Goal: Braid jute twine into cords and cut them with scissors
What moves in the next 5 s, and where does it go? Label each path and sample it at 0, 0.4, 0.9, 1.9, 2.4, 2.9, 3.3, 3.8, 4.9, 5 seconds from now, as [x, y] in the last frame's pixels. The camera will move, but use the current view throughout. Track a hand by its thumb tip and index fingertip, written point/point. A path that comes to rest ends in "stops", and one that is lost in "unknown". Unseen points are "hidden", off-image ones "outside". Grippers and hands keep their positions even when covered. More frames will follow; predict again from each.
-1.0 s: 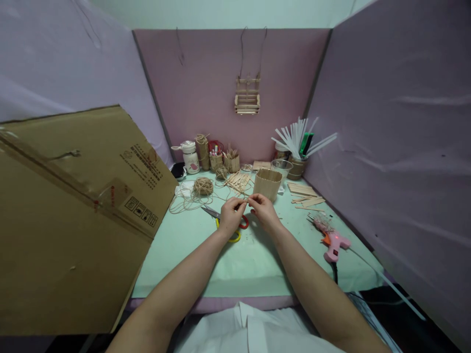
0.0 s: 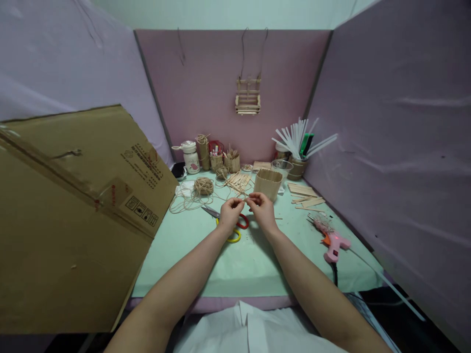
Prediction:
left hand: [245, 202]/[244, 202] [246, 202]/[245, 203] [245, 201]/[244, 200] [245, 200]/[245, 201] [246, 204]/[246, 206] [249, 212]/[250, 216] [250, 206]/[250, 209] [248, 203]/[247, 206] [242, 202]/[245, 202] [242, 203]/[245, 201]
right hand: [247, 198]/[249, 195] [247, 200]/[251, 198] [247, 200]/[246, 201] [245, 198]/[246, 200] [246, 200]/[246, 203] [252, 199]/[252, 203] [253, 195]/[251, 196] [249, 201]/[247, 203] [246, 202]/[241, 200] [245, 202]/[241, 201]

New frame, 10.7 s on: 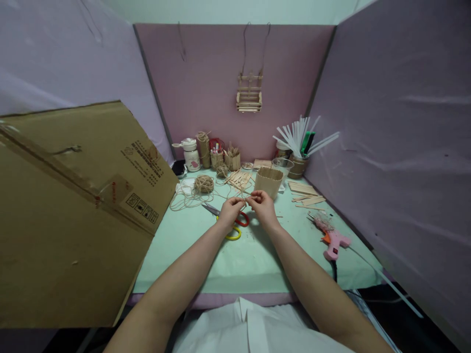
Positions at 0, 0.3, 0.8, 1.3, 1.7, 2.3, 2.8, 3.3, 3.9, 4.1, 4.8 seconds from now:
right hand: [247, 197]/[252, 194] [246, 199]/[251, 195] [248, 199]/[248, 199] [247, 197]/[245, 199] [247, 199]/[245, 199] [248, 200]/[248, 200] [247, 200]/[246, 202] [244, 199]/[244, 201] [255, 195]/[255, 198] stops

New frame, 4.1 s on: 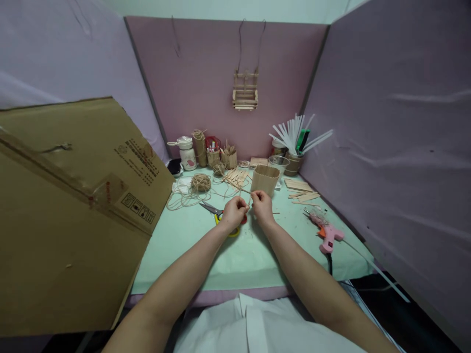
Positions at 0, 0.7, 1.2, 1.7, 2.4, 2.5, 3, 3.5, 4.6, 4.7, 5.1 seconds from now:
left hand: [247, 208]/[244, 207] [246, 202]/[246, 205] [248, 205]/[245, 207] [245, 200]/[244, 201] [242, 197]/[242, 196] [242, 198]/[244, 198] [247, 203]/[248, 203] [240, 198]/[240, 197] [243, 203]/[245, 201] stops

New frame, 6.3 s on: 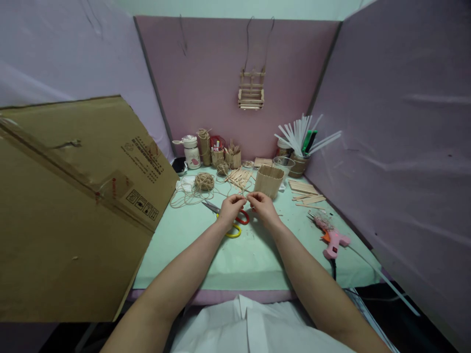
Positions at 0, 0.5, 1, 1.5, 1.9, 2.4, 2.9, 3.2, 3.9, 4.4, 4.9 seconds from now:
left hand: [247, 199]/[246, 200] [246, 198]/[245, 197] [244, 200]/[247, 200] [244, 202]/[242, 202] [246, 198]/[245, 197] [246, 200]/[247, 202] [254, 208]/[253, 213] [254, 203]/[255, 204] [251, 200]/[252, 200] [245, 201]/[247, 199] [247, 202]/[249, 202]
right hand: [247, 195]/[247, 198] [248, 196]/[246, 198] [247, 198]/[246, 199] [246, 200]/[244, 201] [245, 196]/[246, 198] [246, 196]/[248, 199] [257, 194]/[257, 197] [257, 189]/[258, 193] [258, 187]/[255, 192] [250, 195]/[247, 195] [250, 196]/[246, 196]

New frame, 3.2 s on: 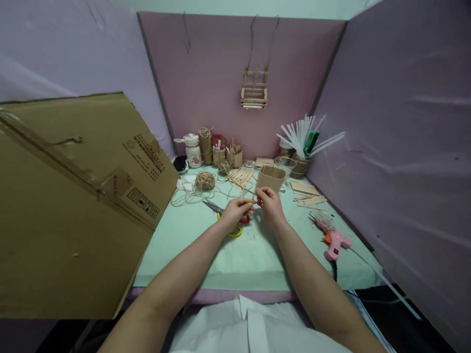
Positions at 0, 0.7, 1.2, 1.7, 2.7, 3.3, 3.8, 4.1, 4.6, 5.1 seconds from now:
left hand: [255, 203]/[256, 204] [253, 200]/[253, 199] [246, 200]/[249, 199] [248, 202]/[250, 201] [252, 199]/[251, 198] [248, 200]/[250, 198] [250, 198]/[250, 199] [248, 197]/[248, 199] [247, 197]/[246, 197] [247, 197]/[246, 196]
right hand: [258, 189]/[259, 193] [260, 187]/[256, 192] [252, 195]/[249, 195] [252, 196]/[248, 196] [254, 198]/[253, 192] [250, 195]/[249, 198] [251, 192]/[253, 194] [249, 193]/[249, 199] stops

